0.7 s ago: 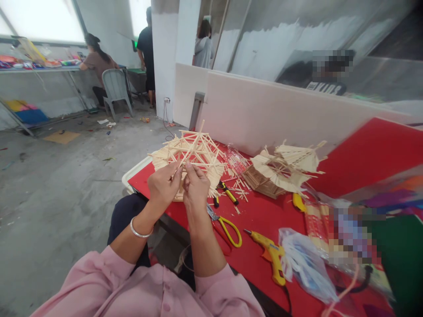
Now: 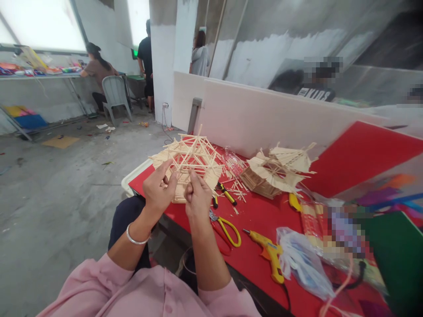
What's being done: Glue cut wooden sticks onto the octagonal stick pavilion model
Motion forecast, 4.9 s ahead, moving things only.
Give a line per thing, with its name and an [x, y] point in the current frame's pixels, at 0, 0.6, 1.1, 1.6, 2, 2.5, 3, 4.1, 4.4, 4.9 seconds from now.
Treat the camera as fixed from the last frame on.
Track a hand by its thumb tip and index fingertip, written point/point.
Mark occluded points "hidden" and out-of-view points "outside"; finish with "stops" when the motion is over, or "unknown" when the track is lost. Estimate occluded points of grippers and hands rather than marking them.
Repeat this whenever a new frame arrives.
short thin wooden stick: [185, 170] hidden hidden [214, 206] [216, 178] [209, 167] [206, 166] [207, 167] [203, 169] [204, 187]
left hand: [174, 173]/[173, 160] [197, 208]/[195, 225] [209, 214]/[207, 230] [214, 198]/[214, 200] [220, 174]/[209, 169] [220, 166]/[211, 171] [217, 165]/[211, 173] [215, 165]/[211, 176] [213, 166]/[210, 173] [210, 186]/[209, 188]
right hand: [191, 170]/[188, 173] [198, 218]/[193, 207] [210, 225]/[205, 214] [220, 218]/[216, 209] [229, 179]/[222, 174] [214, 168]/[207, 166] [213, 167]/[207, 168] [219, 168]/[210, 175] [259, 215]/[255, 209] [267, 253]/[272, 252]

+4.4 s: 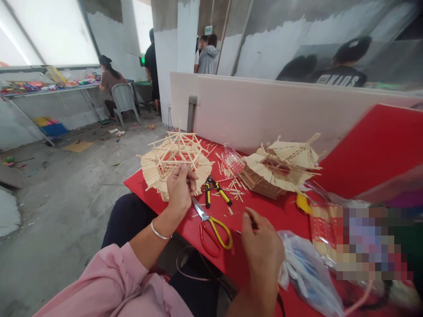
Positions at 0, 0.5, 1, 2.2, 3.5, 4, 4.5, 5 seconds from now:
yellow hot glue gun: [266, 252] [266, 252] [280, 242] [215, 150] [214, 153] [207, 150] [184, 150] [182, 149]
short thin wooden stick: [180, 164] [178, 182] [174, 190] [176, 189] [176, 191] stops
left hand: [188, 161]/[189, 169] [182, 181]/[185, 183] [174, 187]/[180, 191] [179, 185]/[184, 191] [178, 187]/[183, 195] [179, 189]/[183, 197] stops
right hand: [246, 213]/[246, 208] [260, 256]/[268, 255] [263, 247]/[263, 249] [217, 160]/[229, 151] [219, 163]/[226, 157] [207, 162]/[217, 156] [193, 159]/[197, 156] [189, 156]/[194, 156]

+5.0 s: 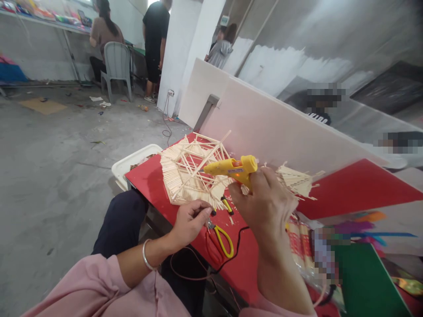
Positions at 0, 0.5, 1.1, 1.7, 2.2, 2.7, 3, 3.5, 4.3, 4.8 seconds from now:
yellow hot glue gun: [235, 168] [236, 168] [234, 171] [238, 165] [239, 165] [280, 187] [293, 224] [283, 230] [272, 190] [262, 184]
short thin wooden stick: [207, 210] [207, 210] [207, 211] [207, 211] [208, 213] [211, 219] [217, 221] [229, 235] [215, 229] [208, 225]
left hand: [214, 208]/[212, 213] [212, 209]/[213, 214] [212, 211]/[212, 212] [213, 210]/[212, 216] [215, 211]/[213, 217] [218, 219]/[215, 225] [224, 223]/[218, 226] [238, 236]/[230, 238] [222, 228]/[219, 231] [213, 222]/[212, 226]
right hand: [241, 177]/[245, 178] [242, 175]/[246, 174] [242, 180]/[244, 179] [241, 176]/[244, 174] [238, 176]/[243, 177] [260, 196]/[265, 205] [281, 235]/[269, 237] [270, 241]/[261, 242] [266, 203]/[278, 195] [259, 197]/[272, 187]

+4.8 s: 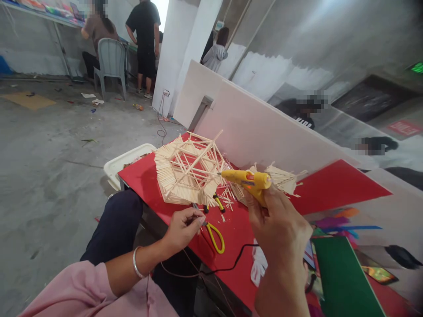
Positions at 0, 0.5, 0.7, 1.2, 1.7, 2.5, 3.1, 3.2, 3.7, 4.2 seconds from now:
yellow hot glue gun: [251, 180] [256, 175] [259, 181] [259, 187] [255, 188] [245, 195] [237, 200] [237, 201] [237, 199] [234, 207]
left hand: [205, 218]/[205, 222] [204, 219]/[203, 221] [206, 220]/[206, 224] [213, 224]/[209, 228] [211, 224]/[208, 227] [207, 221]/[205, 226] [206, 218]/[204, 222] [206, 218]/[204, 222] [203, 219]/[204, 224] [202, 217]/[202, 223]
right hand: [248, 192]/[260, 184] [253, 185]/[262, 180] [256, 192]/[261, 192] [256, 197]/[260, 197] [251, 197]/[257, 194] [247, 205]/[254, 193] [244, 210]/[247, 196] [244, 211]/[247, 196] [242, 209]/[246, 196] [234, 217]/[241, 207]

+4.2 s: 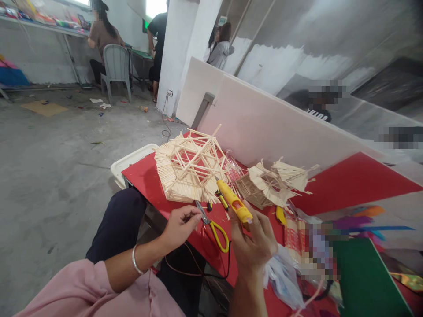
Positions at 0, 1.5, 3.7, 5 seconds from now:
yellow hot glue gun: [235, 203] [244, 176] [239, 192] [238, 180]
short thin wooden stick: [198, 218] [202, 221] [205, 223] [221, 236]
left hand: [202, 214]/[203, 220] [208, 220]/[205, 223] [214, 222]/[209, 224] [228, 230]/[220, 229]
right hand: [236, 214]/[242, 203] [238, 182]/[237, 184] [234, 202]/[235, 202] [236, 188]/[231, 191]

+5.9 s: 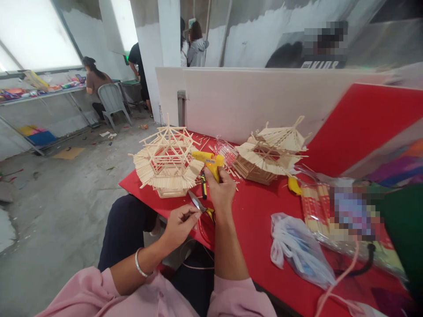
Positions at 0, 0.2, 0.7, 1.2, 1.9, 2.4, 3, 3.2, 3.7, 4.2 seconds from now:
yellow hot glue gun: [211, 161] [205, 170] [205, 163] [219, 153] [212, 157] [215, 158] [214, 159] [207, 170] [211, 173] [212, 175]
short thin wooden stick: [200, 219] [198, 218] [198, 220] [199, 220] [193, 210] [196, 215] [197, 217] [195, 214] [191, 215] [183, 213]
left hand: [204, 213]/[201, 217] [201, 212]/[200, 218] [199, 213]/[198, 218] [202, 215]/[201, 220] [197, 207]/[196, 211] [197, 210]/[197, 214] [201, 211]/[199, 216] [198, 209]/[197, 214] [195, 209]/[195, 214] [187, 207]/[188, 212]
right hand: [206, 169]/[209, 175] [203, 179]/[207, 185] [202, 170]/[206, 170] [213, 161]/[217, 165] [207, 163]/[209, 167] [210, 165]/[212, 166] [210, 167]/[213, 168] [204, 178]/[208, 179] [206, 182]/[210, 185] [205, 185]/[212, 182]

